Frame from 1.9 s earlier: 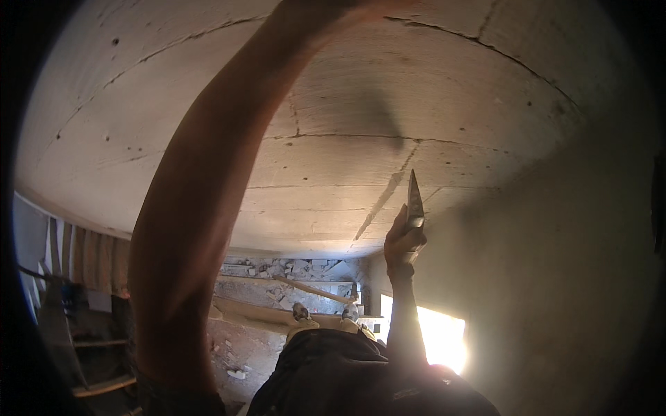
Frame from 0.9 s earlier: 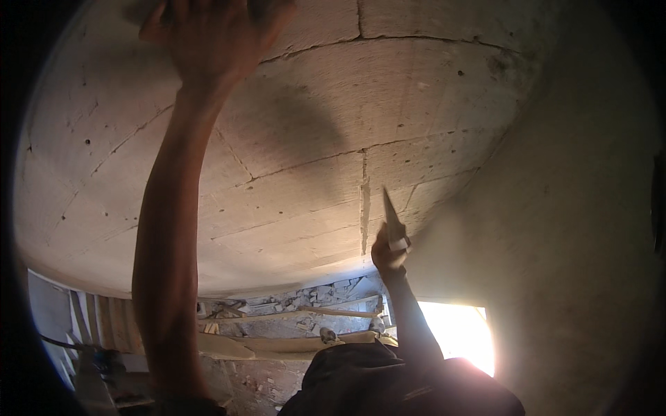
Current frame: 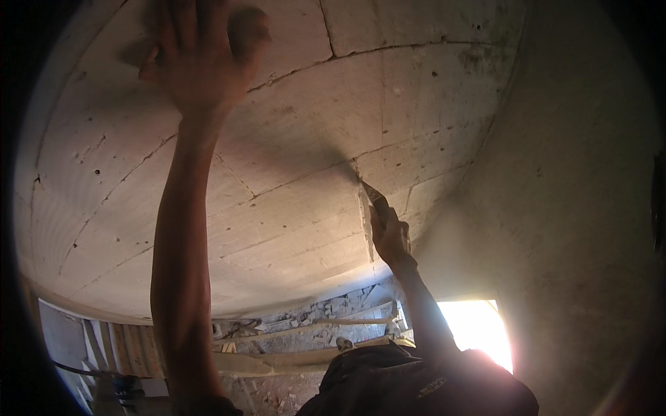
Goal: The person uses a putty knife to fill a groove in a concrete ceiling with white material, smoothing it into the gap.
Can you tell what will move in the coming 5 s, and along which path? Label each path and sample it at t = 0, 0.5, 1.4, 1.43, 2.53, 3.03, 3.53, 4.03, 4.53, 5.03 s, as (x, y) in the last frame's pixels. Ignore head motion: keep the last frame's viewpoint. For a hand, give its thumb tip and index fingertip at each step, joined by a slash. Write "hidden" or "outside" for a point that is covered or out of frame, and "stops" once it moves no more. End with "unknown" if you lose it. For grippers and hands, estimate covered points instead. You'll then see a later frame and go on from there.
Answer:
metal hatchet with wooden handle: (377, 201) (390, 194) (391, 199) (383, 200) (376, 207) (393, 226) (373, 214) (376, 215) (397, 225) (381, 216)
left hand: (262, 15)/outside (246, 11)/outside (262, 12)/outside (264, 11)/outside (262, 14)/outside (241, 7)/outside (258, 11)/outside (254, 13)/outside (251, 17)/outside (251, 12)/outside
right hand: (374, 215)/(378, 212) (375, 203)/(383, 202) (376, 210)/(382, 198) (379, 213)/(383, 203) (374, 222)/(381, 216) (370, 224)/(374, 222) (367, 224)/(372, 224) (367, 226)/(372, 215) (372, 223)/(378, 212) (369, 224)/(372, 225)

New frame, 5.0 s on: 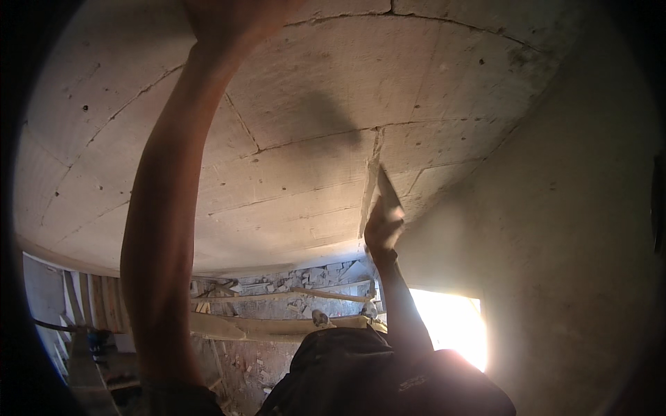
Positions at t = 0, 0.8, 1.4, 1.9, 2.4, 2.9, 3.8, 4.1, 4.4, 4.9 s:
metal hatchet with wooden handle: (388, 193) (397, 201) (401, 207) (376, 177) (383, 178) (402, 176) (408, 189) (408, 192) (388, 172) (408, 195)
right hand: (375, 199)/(376, 201) (375, 201)/(382, 196) (373, 202)/(388, 185) (374, 196)/(380, 189) (376, 191)/(380, 181) (387, 186)/(388, 178) (380, 187)/(389, 174) (384, 195)/(391, 186) (380, 188)/(383, 178) (389, 193)/(387, 192)

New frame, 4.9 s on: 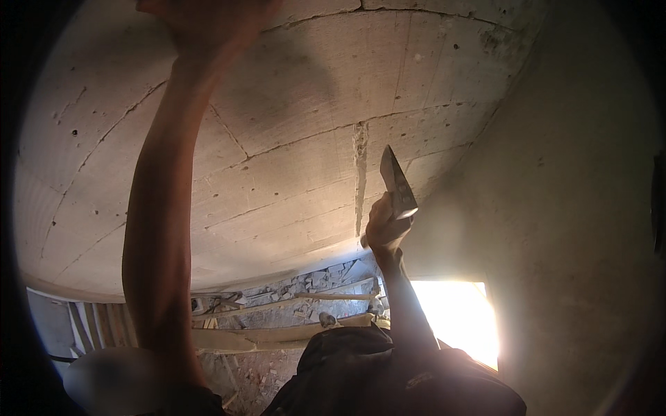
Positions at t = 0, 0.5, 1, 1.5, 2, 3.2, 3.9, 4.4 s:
metal hatchet with wooden handle: (399, 187) (369, 179) (372, 175) (390, 180) (394, 177) (378, 157) (383, 151) (369, 152)
right hand: (380, 187)/(377, 186) (364, 186)/(367, 181) (369, 187)/(368, 184) (372, 188)/(378, 178) (370, 192)/(373, 176) (367, 174)/(370, 170) (376, 165)/(381, 164) (365, 166)/(371, 163)

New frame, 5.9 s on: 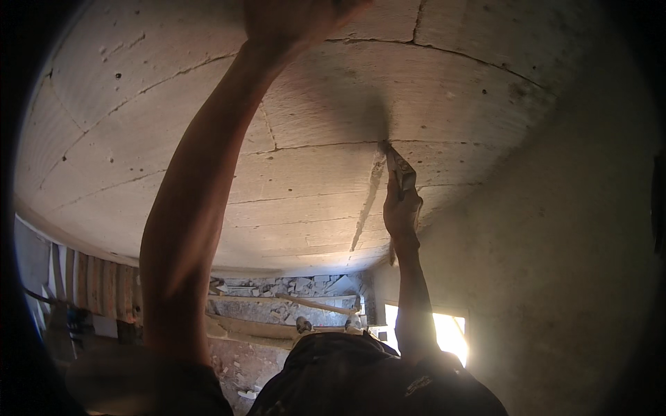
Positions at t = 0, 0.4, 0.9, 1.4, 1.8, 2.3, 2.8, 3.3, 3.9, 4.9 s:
metal hatchet with wooden handle: (402, 172) (398, 176) (409, 186) (423, 203) (415, 210) (393, 191) (387, 196) (391, 200) (393, 197) (377, 207)
right hand: (394, 183)/(402, 173) (391, 191)/(400, 182) (393, 190)/(402, 185) (396, 202)/(404, 188) (391, 208)/(395, 201) (383, 202)/(387, 201) (379, 204)/(384, 201) (373, 207)/(381, 209) (384, 211)/(389, 208) (371, 212)/(373, 219)

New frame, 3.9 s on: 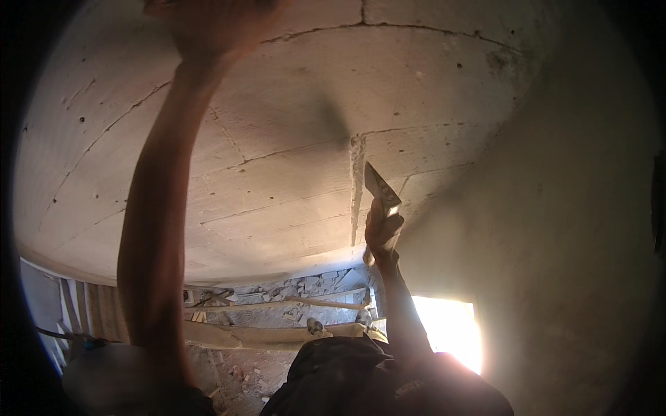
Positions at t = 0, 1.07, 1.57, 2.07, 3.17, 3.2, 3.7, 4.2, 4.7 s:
metal hatchet with wooden handle: (382, 190) (368, 201) (386, 207) (372, 201) (362, 200) (362, 205) (372, 192) (377, 197) (375, 176)
right hand: (373, 206)/(379, 202) (362, 207)/(366, 214) (373, 210)/(375, 203) (363, 207)/(365, 209) (354, 207)/(360, 203) (354, 209)/(360, 201) (364, 200)/(369, 201) (362, 200)/(367, 203) (368, 192)/(376, 187)

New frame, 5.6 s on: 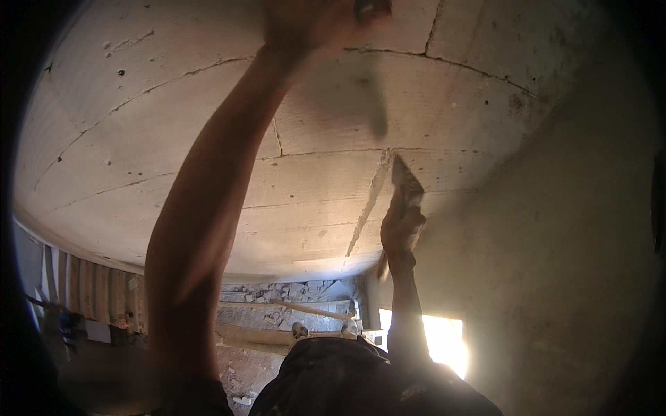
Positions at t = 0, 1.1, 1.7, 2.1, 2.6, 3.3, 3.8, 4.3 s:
metal hatchet with wooden handle: (407, 184) (399, 185) (425, 197) (419, 207) (393, 187) (404, 202) (392, 193) (404, 205)
right hand: (397, 190)/(402, 183) (393, 188)/(396, 185) (400, 190)/(407, 180) (396, 199)/(401, 190) (387, 198)/(393, 195) (387, 200)/(391, 194) (385, 198)/(390, 190) (390, 207)/(392, 197)

